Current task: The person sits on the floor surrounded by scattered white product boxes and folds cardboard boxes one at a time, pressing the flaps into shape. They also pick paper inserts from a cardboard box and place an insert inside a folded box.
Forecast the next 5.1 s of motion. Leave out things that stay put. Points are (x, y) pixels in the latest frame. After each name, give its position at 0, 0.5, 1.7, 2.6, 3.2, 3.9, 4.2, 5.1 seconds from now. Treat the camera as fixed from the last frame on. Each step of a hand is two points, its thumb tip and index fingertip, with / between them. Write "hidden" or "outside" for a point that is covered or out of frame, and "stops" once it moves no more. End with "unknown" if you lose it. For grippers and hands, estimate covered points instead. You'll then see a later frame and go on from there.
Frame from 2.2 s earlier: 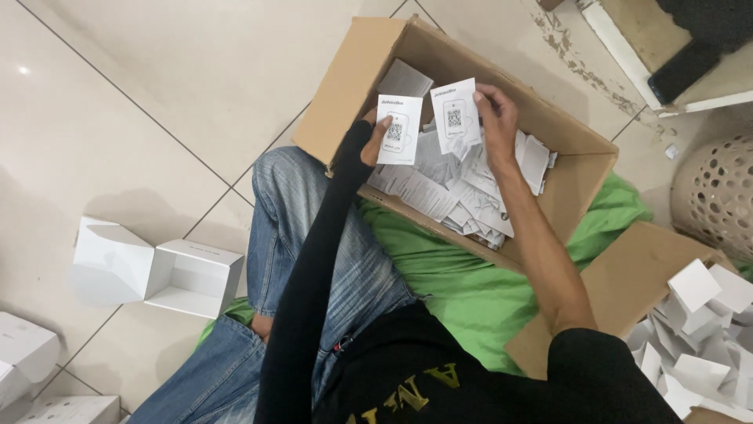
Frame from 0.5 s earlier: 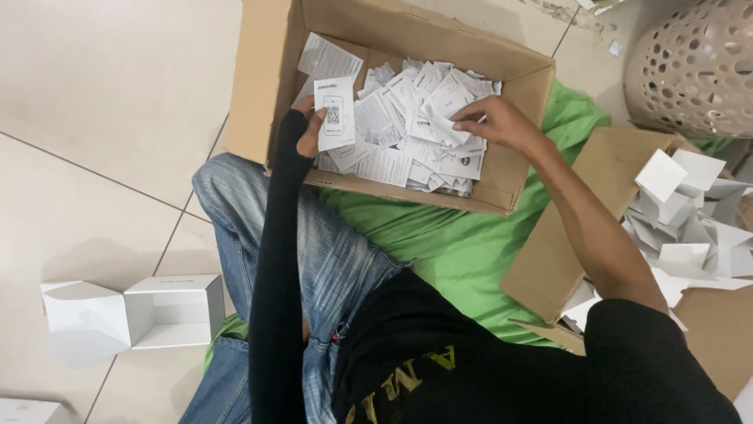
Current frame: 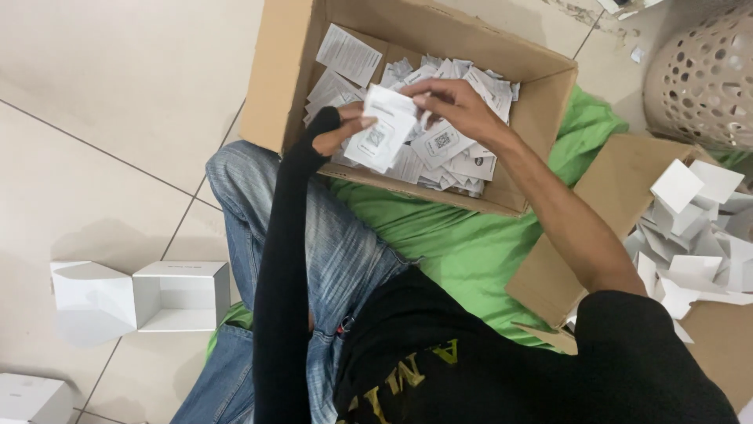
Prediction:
paper leaflets with QR code: (379, 132) (355, 115) (228, 312) (213, 395) (213, 395) (213, 395) hidden hidden
white slotted cardboard insert: hidden hidden hidden outside outside outside (216, 403) (213, 334)
left hand: (366, 120)/(375, 120) (345, 106)/(343, 94) (224, 308)/(208, 300) outside outside outside outside (174, 392)/(155, 395)
right hand: (422, 97)/(411, 94) (407, 143)/(401, 135) (204, 314)/(175, 289) outside outside outside outside (161, 388)/(144, 397)

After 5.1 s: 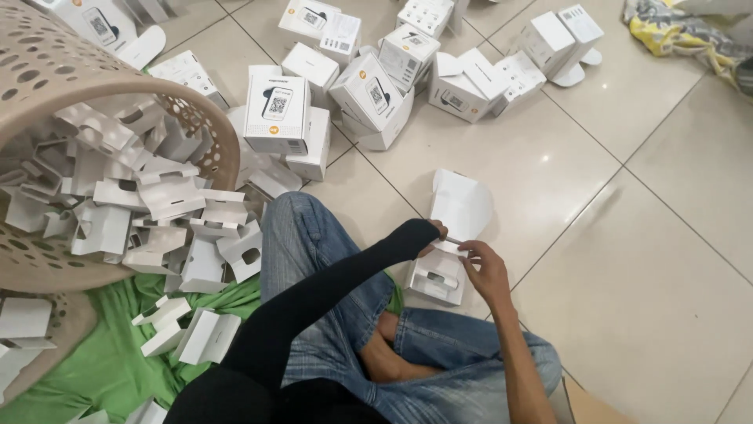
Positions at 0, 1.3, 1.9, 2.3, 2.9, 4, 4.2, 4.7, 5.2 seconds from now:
white slotted cardboard insert: (439, 269) (461, 244) stops
white cardboard insert with holes: hidden hidden (195, 299) (320, 321) (444, 262) (461, 268) (453, 276) (426, 292) (462, 267)
left hand: (433, 248)/(441, 238) (130, 406)/(114, 385) (180, 356)/(144, 326) (297, 354)/(289, 258) (409, 241)/(409, 237) (442, 254)/(472, 237) (431, 267)/(484, 259) (423, 279)/(439, 271) (444, 263)/(450, 231)
right hand: (462, 258)/(461, 246) (179, 374)/(151, 357) (217, 304)/(212, 288) (339, 267)/(333, 247) (471, 292)/(485, 254) (493, 275)/(494, 263) (459, 301)/(465, 288) (427, 318)/(440, 290) (478, 301)/(495, 260)

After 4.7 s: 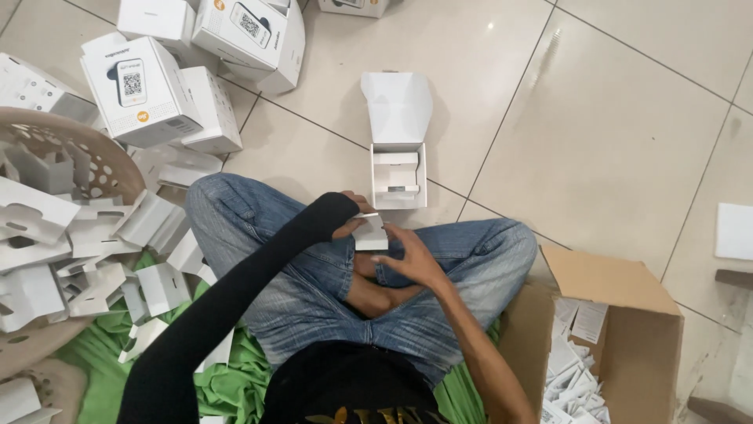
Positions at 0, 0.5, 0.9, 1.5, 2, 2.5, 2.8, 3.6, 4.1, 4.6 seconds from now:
white product box: (398, 172) (398, 172) (398, 172) (399, 164) (398, 152) (404, 154) (403, 154) (400, 155) (393, 163) (400, 165)
white cardboard insert with holes: (369, 232) (391, 193) (399, 164) (398, 147) (395, 155) hidden hidden hidden hidden hidden
left hand: (362, 220)/(375, 206) (372, 197)/(370, 161) (380, 187)/(375, 141) (385, 158)/(357, 125) (378, 136)/(367, 95) (387, 155)/(364, 119) (385, 167)/(371, 124) (384, 155)/(369, 128) (364, 172)/(356, 127) (372, 173)/(379, 126)
right hand: (378, 256)/(384, 224) (419, 221)/(421, 174) (430, 177)/(422, 140) (423, 161)/(429, 122) (422, 129)/(435, 97) (422, 155)/(418, 116) (414, 157)/(418, 122) (408, 158)/(421, 125) (419, 174)/(428, 134) (413, 181)/(425, 134)

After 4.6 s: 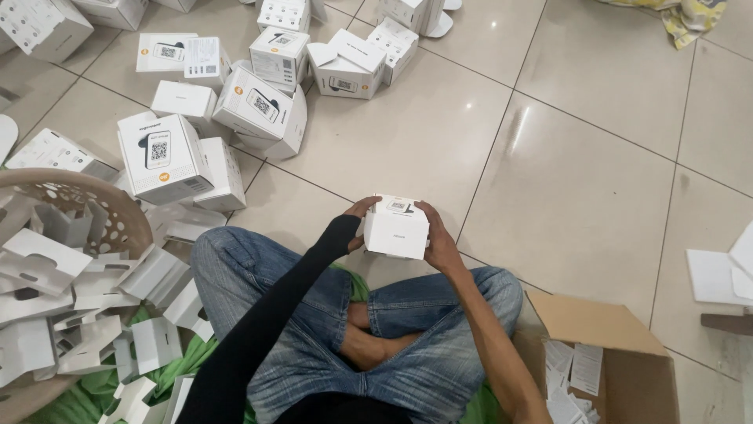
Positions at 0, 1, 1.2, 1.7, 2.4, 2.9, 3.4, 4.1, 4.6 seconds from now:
white product box: (397, 228) (428, 54) (428, 54) (428, 54) (428, 54) (428, 54) hidden hidden hidden
white product box: (166, 158) (166, 158) (166, 158) (173, 179) (378, 232) (380, 229) (456, 233) stops
left hand: (371, 237)/(377, 196) (430, 169)/(426, 123) (295, 152)/(275, 110) (150, 209)/(105, 198) (357, 248)/(356, 250) (371, 244)/(379, 242) (424, 237)/(430, 202) (580, 347)/(602, 339) (590, 389)/(599, 380)
right hand: (410, 245)/(418, 202) (433, 163)/(441, 139) (327, 162)/(328, 141) (180, 179)/(194, 156) (415, 239)/(420, 227) (405, 240)/(407, 224) (431, 306)/(432, 288) outside outside

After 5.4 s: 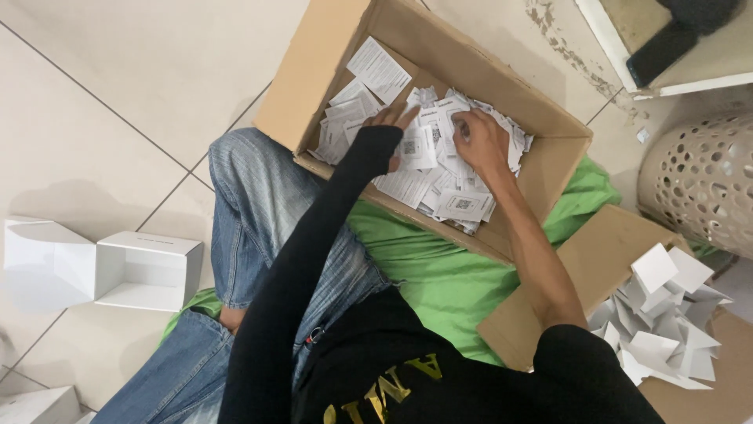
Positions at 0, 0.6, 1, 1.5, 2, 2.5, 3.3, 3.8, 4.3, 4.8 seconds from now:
paper leaflets with QR code: (415, 146) (403, 124) (393, 103) (385, 98) (382, 88) (390, 91) (418, 132) (415, 131) (323, 206) (224, 288)
printed paper leaflets: (453, 124) (454, 130) (443, 115) (430, 104) (430, 104) (430, 104) (430, 104) hidden hidden hidden
left hand: (399, 158)/(412, 107) (391, 119)/(392, 110) (382, 110)/(382, 99) (373, 107)/(372, 91) (372, 99)/(367, 83) (379, 91)/(378, 90) (413, 132)/(411, 117) (401, 134)/(395, 116) (312, 198)/(306, 183) (216, 275)/(215, 269)
right hand: (455, 132)/(455, 116) (473, 122)/(476, 102) (457, 146)/(457, 126) (396, 171)/(407, 126) (429, 142)/(432, 133) (485, 164)/(503, 132) (478, 140)/(477, 124) (470, 125)/(460, 114) (345, 194)/(339, 181) (214, 300)/(186, 292)

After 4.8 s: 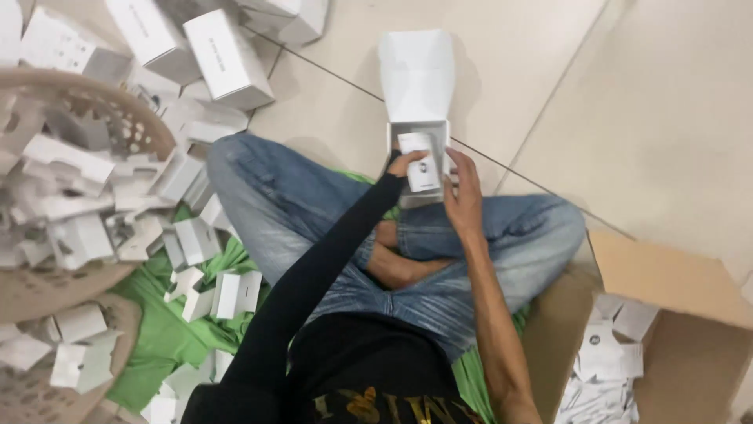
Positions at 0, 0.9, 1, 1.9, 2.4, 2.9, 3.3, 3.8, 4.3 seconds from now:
paper leaflets with QR code: (419, 163) (280, 236) (280, 236) (280, 236) (280, 236) hidden hidden hidden hidden
white slotted cardboard insert: hidden (150, 261) (158, 261) (372, 158) (393, 130) (399, 128) stops
folded white cardboard insert: (189, 292) (189, 292) (189, 292) (189, 292) (189, 292) (189, 292) (202, 298) (239, 276) (154, 194)
left hand: (429, 152)/(432, 149) (160, 336)/(120, 325) (158, 340)/(118, 331) (333, 165)/(332, 146) (368, 132)/(370, 122) (270, 179)/(264, 157) (184, 334)/(145, 327) (197, 324)/(162, 316) (44, 308)/(19, 290)
right hand: (446, 177)/(453, 151) (161, 276)/(122, 277) (166, 276)/(131, 275) (392, 148)/(387, 124) (405, 132)/(401, 126) (291, 155)/(283, 149) (179, 342)/(143, 336) (215, 302)/(198, 298) (60, 234)/(52, 217)

